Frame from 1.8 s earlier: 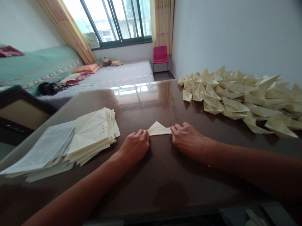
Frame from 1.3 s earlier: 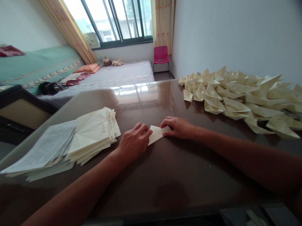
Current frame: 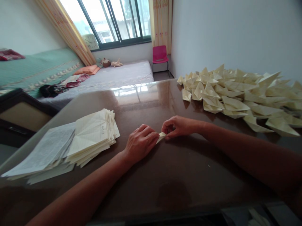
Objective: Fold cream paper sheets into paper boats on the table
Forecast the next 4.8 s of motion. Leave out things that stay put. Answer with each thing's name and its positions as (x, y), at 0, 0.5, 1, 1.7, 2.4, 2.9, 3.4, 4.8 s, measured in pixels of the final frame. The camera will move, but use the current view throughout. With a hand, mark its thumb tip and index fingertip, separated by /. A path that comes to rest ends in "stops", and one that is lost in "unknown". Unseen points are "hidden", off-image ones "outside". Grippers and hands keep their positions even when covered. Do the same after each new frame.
folded cream paper sheet: (159, 137) (157, 139) (159, 140) (159, 141) (158, 141) (157, 141) (153, 144) (150, 149)
left hand: (158, 139)/(159, 138) (157, 138)/(158, 135) (156, 140)/(156, 141) (156, 142)/(155, 142) (157, 140)/(158, 135) (159, 142)/(157, 137) (159, 145)/(157, 137) (158, 138)/(156, 139)
right hand: (167, 140)/(164, 135) (164, 135)/(161, 134) (165, 134)/(162, 135) (170, 137)/(163, 139) (164, 138)/(160, 136) (163, 139)/(160, 137) (162, 138)/(161, 136) (160, 137)/(160, 140)

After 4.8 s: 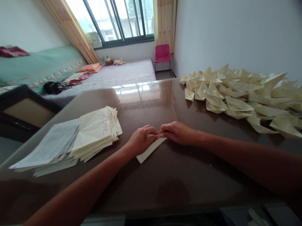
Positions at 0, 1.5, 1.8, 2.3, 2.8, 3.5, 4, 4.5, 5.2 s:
folded cream paper sheet: (152, 146) (154, 119) stops
left hand: (160, 136)/(158, 137) (147, 124)/(144, 123) (149, 124)/(142, 124) (146, 120)/(148, 125) (149, 124)/(147, 125) (147, 121)/(143, 120) (144, 121)/(144, 118) (147, 123)/(146, 123) (148, 121)/(144, 128)
right hand: (162, 135)/(162, 138) (166, 119)/(167, 122) (166, 119)/(167, 122) (166, 119)/(168, 122) (166, 120)/(167, 123) (165, 120)/(167, 123) stops

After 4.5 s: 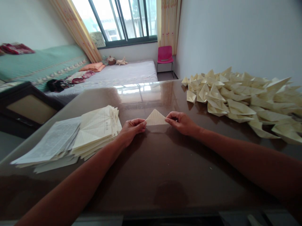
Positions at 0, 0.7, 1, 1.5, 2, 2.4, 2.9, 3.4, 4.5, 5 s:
folded cream paper sheet: (156, 119) (156, 119) (156, 121) (154, 120) (154, 121) (154, 120) (154, 118) (159, 120) (152, 113) (155, 112)
left hand: (148, 123)/(147, 123) (149, 122)/(144, 128) (148, 121)/(143, 129) (144, 120)/(140, 129) (145, 120)/(141, 129) (145, 119)/(142, 130) (146, 118)/(143, 130) (149, 120)/(144, 130) (143, 110)/(143, 119) (145, 106)/(146, 115)
right hand: (166, 120)/(167, 123) (166, 119)/(170, 123) (166, 119)/(169, 124) (165, 122)/(171, 127) (164, 121)/(171, 127) (164, 121)/(170, 127) (165, 119)/(170, 127) (167, 121)/(174, 127) (160, 115)/(166, 123) (163, 116)/(170, 123)

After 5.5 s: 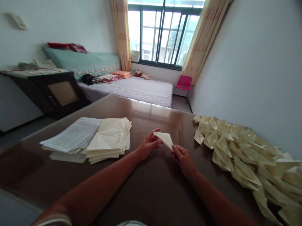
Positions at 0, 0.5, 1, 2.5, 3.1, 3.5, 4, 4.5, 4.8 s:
folded cream paper sheet: (165, 139) (162, 144) (165, 147) (171, 157) (166, 153) (166, 153) (167, 154) (168, 152) (167, 151)
left hand: (162, 141)/(160, 130) (163, 143)/(165, 135) (166, 150)/(171, 140) (165, 157)/(170, 155) (159, 152)/(163, 151) (161, 154)/(160, 155) (165, 148)/(165, 148) (166, 145)/(165, 144) (165, 143)/(164, 143)
right hand: (172, 146)/(172, 154) (165, 152)/(166, 162) (167, 154)/(170, 139) (168, 152)/(168, 149) (173, 153)/(169, 150) (173, 154)/(168, 153) (171, 154)/(167, 150) (174, 153)/(168, 149) (174, 152)/(168, 148)

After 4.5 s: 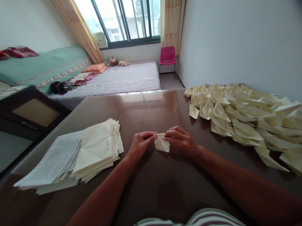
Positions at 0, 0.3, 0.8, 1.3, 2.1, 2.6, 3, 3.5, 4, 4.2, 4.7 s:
left hand: (158, 137)/(158, 135) (157, 135)/(156, 134) (154, 132)/(155, 133) (159, 136)/(158, 132) (161, 145)/(165, 141) (161, 145)/(163, 143) (157, 138)/(159, 134) (158, 138)/(161, 137) (160, 147)/(163, 137) (158, 147)/(162, 139) (158, 141)/(157, 144)
right hand: (169, 142)/(161, 140) (168, 141)/(161, 139) (168, 138)/(161, 137) (164, 136)/(163, 133) (166, 135)/(165, 135) (167, 142)/(165, 142) (166, 135)/(165, 137) (165, 135)/(162, 133) (168, 142)/(161, 134) (172, 144)/(164, 137) (166, 138)/(166, 134)

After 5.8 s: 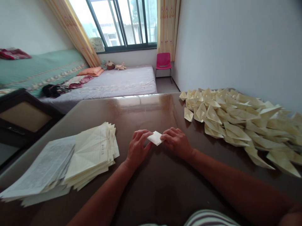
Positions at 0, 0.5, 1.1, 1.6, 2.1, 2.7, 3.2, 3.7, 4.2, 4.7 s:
folded cream paper sheet: (155, 138) (157, 138) (157, 139) (157, 138) (157, 139) (157, 139) (157, 138) (155, 141) (157, 146) (160, 146)
left hand: (152, 141)/(153, 135) (153, 142)/(155, 143) (153, 138)/(154, 134) (153, 145)/(157, 138) (148, 149)/(152, 141) (149, 145)/(154, 141) (149, 136)/(152, 132) (156, 143)/(155, 129) (156, 146)/(156, 130) (157, 147)/(161, 135)
right hand: (163, 140)/(162, 140) (164, 142)/(162, 143) (164, 139)/(160, 137) (165, 144)/(158, 137) (170, 149)/(164, 142) (161, 144)/(159, 135) (160, 142)/(159, 133) (157, 146)/(156, 137) (158, 148)/(153, 142) (161, 145)/(159, 142)

